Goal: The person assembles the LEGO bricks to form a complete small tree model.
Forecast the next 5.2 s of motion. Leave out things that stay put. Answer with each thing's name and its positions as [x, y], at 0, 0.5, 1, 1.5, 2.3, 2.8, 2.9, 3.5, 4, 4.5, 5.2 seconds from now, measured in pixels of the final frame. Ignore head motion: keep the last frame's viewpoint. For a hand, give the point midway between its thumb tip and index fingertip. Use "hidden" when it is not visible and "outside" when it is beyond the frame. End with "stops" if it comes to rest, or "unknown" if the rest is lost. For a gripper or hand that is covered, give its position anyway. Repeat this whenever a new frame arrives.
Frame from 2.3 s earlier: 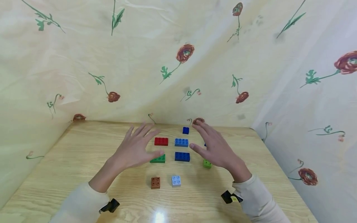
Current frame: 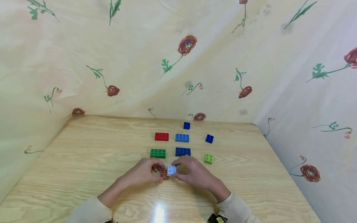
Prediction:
lime green square brick: [209, 159] [209, 159] [209, 159] [209, 159] [209, 159] [209, 159] [209, 159] [208, 158] [208, 158] [197, 161] [175, 167]
right hand: [178, 171] [173, 172] [173, 172] [174, 172] [178, 170] [210, 154] [215, 153] [219, 158] [215, 159] [204, 161] [182, 168]

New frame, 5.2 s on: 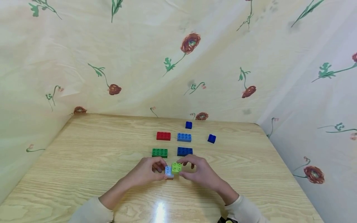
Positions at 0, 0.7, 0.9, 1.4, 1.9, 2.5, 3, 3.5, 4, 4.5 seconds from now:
lime green square brick: [177, 168] [170, 168] [170, 168] [169, 168] [170, 167] stops
long green brick: [160, 152] [160, 152] [160, 152] [160, 152] [160, 152] [160, 152] [161, 153] [158, 154] [162, 161] [162, 162]
left hand: [173, 172] [173, 172] [174, 168] [173, 169] [174, 169] [170, 153] [170, 154] [169, 155] [173, 163] [173, 163]
right hand: [183, 169] [176, 169] [176, 169] [176, 169] [177, 169] [177, 168] stops

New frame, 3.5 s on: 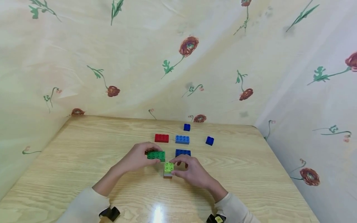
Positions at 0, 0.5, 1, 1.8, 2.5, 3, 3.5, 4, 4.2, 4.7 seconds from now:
long green brick: [156, 155] [160, 162] stops
long dark blue brick: [183, 153] [183, 153] [183, 153] [183, 153] [183, 153] [182, 153] [180, 159] [178, 163] stops
left hand: [167, 157] [171, 165] stops
right hand: [176, 168] [175, 167] [176, 167] [181, 160] [187, 153] [186, 153] [182, 160] [180, 164] stops

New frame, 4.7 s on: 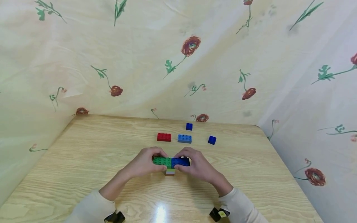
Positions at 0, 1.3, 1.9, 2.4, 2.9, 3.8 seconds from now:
left hand: [173, 164] [167, 164] stops
right hand: [180, 163] [179, 164] [187, 151] [198, 136] [195, 140] [192, 145]

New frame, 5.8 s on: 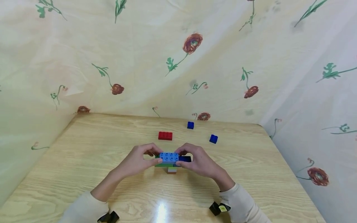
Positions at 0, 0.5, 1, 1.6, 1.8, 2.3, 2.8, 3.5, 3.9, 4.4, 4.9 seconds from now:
dark blue square brick: [214, 139] [214, 139] [214, 139] [214, 139] [214, 139] [214, 139] [214, 139] [209, 139] [200, 144] [189, 152] [183, 158]
right hand: [181, 159] [181, 160] [181, 160] [183, 158] [193, 149] [216, 133] [222, 137] [217, 138] [208, 144] [197, 153] [191, 158]

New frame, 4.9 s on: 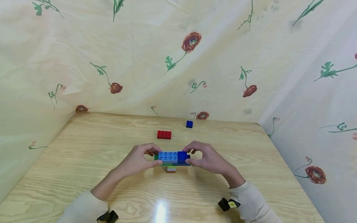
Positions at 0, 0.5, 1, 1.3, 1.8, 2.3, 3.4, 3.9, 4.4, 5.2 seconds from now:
long red brick: [164, 134] [164, 134] [164, 134] [164, 134] [164, 134] [164, 134] [165, 134] [167, 130] [168, 145] [173, 149]
left hand: [168, 158] [168, 159] [168, 158] [168, 157] [166, 153] [164, 131] [168, 134] [170, 131] [171, 145] [176, 150]

